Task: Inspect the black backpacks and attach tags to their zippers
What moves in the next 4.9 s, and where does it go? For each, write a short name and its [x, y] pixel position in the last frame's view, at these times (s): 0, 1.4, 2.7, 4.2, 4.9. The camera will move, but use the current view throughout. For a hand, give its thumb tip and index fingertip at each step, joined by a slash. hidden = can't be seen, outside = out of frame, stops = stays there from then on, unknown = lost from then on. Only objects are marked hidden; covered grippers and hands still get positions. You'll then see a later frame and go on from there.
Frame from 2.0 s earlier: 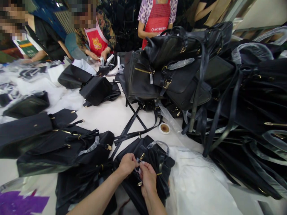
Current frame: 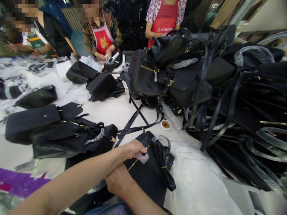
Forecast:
black backpack with bundled straps: [148, 170] [146, 175] [148, 177] stops
small translucent white tag: [143, 157] [131, 209] [130, 211] stops
left hand: [148, 152]/[145, 151] [133, 195]/[132, 191] [133, 198]/[132, 198] [135, 199]/[138, 196] [136, 205]/[135, 206]
right hand: [106, 175]/[98, 162] [131, 199]/[136, 192] [131, 196]/[135, 195] [134, 195]/[136, 190] [135, 193]/[136, 192]

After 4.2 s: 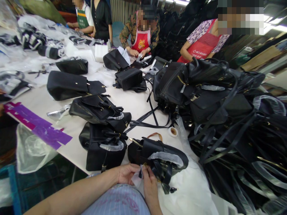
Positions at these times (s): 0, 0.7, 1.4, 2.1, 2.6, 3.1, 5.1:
small translucent white tag: [137, 177] [138, 177] [140, 176] [139, 175] [141, 173] [145, 170] [140, 166]
left hand: [142, 170]/[142, 171] [145, 173]/[141, 175] [142, 170]/[140, 172] [146, 165]/[142, 170] [147, 165]/[146, 166] [146, 161]/[144, 162] [147, 161]/[144, 163]
right hand: [142, 167]/[141, 167] [144, 166]/[141, 168] [144, 164]/[142, 163] [144, 164]/[142, 167] [149, 165]/[143, 168] [146, 181]/[147, 180] [151, 214]/outside

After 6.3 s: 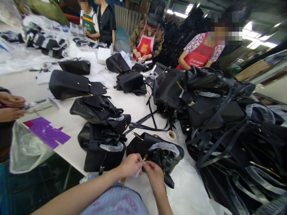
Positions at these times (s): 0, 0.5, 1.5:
right hand: [144, 161]/[142, 164] [146, 164]/[145, 169] [142, 163]/[142, 171]

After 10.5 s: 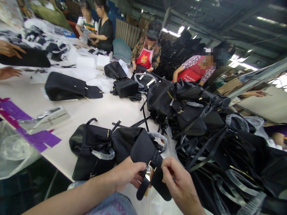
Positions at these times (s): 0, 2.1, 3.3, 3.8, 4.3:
black backpack with gold flap buckle: [139, 154] [137, 160] [141, 162] [143, 153] [144, 149]
left hand: [147, 170]/[151, 168] [142, 194]/[149, 196] [164, 149]/[161, 162] [143, 150]/[147, 150] [143, 143]/[140, 142]
right hand: [165, 166]/[165, 175] [149, 194]/[146, 193] [175, 201]/[194, 166] [169, 159]/[166, 155] [168, 153]/[169, 163]

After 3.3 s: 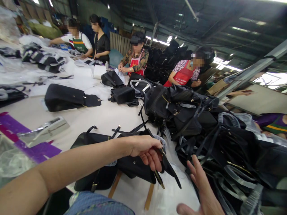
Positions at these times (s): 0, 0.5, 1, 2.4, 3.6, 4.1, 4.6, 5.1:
black backpack with gold flap buckle: [143, 161] [145, 156] [145, 152] [142, 150] [145, 158] [144, 162] [145, 158] [153, 157]
left hand: [163, 148]/[161, 160] [144, 152]/[148, 152] [143, 146]/[141, 145] [130, 152]/[132, 155] [151, 147]/[154, 142] [144, 141]/[152, 138] [149, 157]/[147, 160] [168, 181]/[171, 184]
right hand: [178, 197]/[192, 162] [170, 159]/[166, 156] [168, 153]/[170, 163] [139, 153]/[138, 147] unknown

